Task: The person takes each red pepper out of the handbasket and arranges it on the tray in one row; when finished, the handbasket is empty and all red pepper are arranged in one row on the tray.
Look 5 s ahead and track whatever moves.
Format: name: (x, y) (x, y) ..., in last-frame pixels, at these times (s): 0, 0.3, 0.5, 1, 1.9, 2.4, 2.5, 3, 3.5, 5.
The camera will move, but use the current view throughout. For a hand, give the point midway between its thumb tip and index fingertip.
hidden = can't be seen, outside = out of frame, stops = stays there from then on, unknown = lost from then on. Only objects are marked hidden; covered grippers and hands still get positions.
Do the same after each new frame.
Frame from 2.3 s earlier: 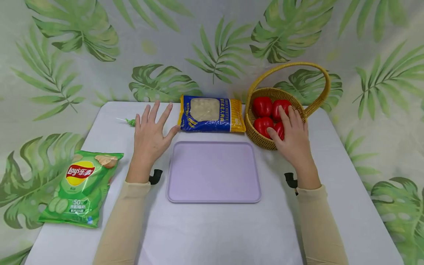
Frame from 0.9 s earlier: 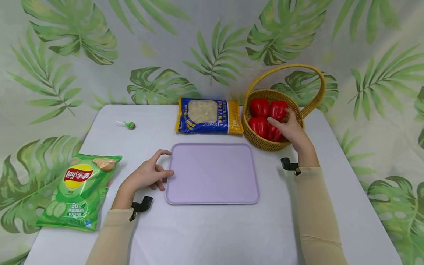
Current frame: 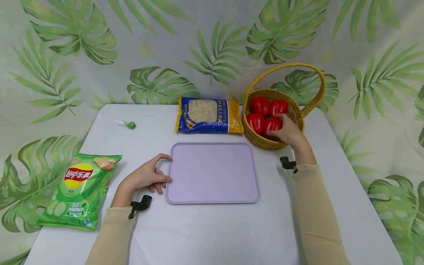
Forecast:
red bell pepper: (273, 127) (273, 127) (273, 128) (275, 128) (250, 121) (212, 132) (205, 136) (184, 148) (182, 152) (179, 153)
right hand: (273, 123) (274, 123) (275, 123) (276, 123) (256, 117) (218, 127) (210, 131) (188, 144) (184, 147) (232, 115)

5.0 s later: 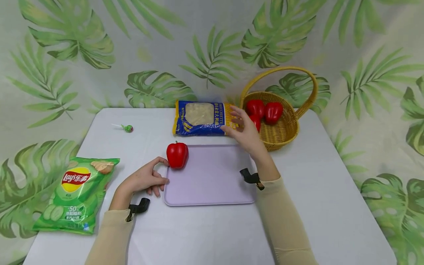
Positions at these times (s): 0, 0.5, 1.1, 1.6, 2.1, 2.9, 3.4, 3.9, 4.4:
red bell pepper: (255, 123) (255, 123) (251, 125) (252, 125) (251, 125) (252, 125) (258, 120) (244, 126) (215, 140)
right hand: (228, 117) (259, 111) (257, 116) (255, 117) (254, 119) (255, 119) (262, 114) (250, 119) (221, 134)

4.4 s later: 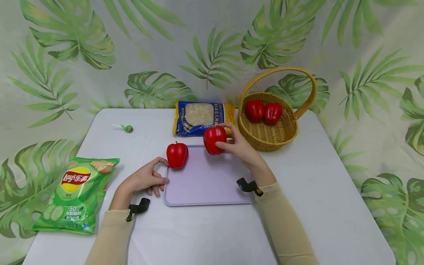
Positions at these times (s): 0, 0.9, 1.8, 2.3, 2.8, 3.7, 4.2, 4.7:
red bell pepper: (215, 140) (198, 153) stops
right hand: (221, 134) (203, 146) (223, 131) (268, 101) (282, 90) (277, 103) (276, 106) (277, 108)

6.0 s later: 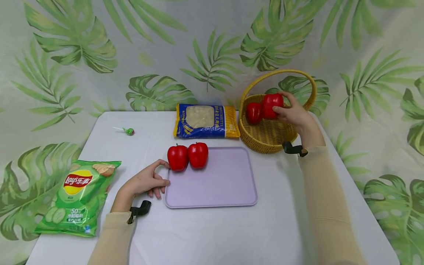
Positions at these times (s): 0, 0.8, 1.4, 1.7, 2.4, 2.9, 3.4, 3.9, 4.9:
red bell pepper: (272, 106) (237, 134) (223, 149) (221, 152) stops
right hand: (277, 100) (245, 128) (228, 143) (226, 145) (223, 146) (235, 137) (267, 101) (267, 94) (257, 105)

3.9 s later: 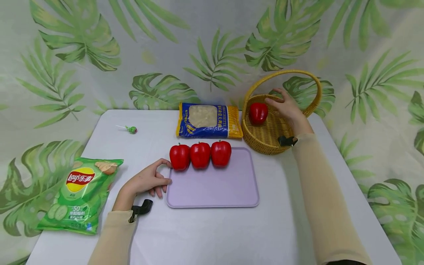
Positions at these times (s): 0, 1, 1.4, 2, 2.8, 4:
red bell pepper: (258, 113) (258, 114) (259, 114) (261, 112) (270, 105) (244, 152)
right hand: (271, 94) (260, 105) (259, 108) (262, 107) (272, 99) (245, 148)

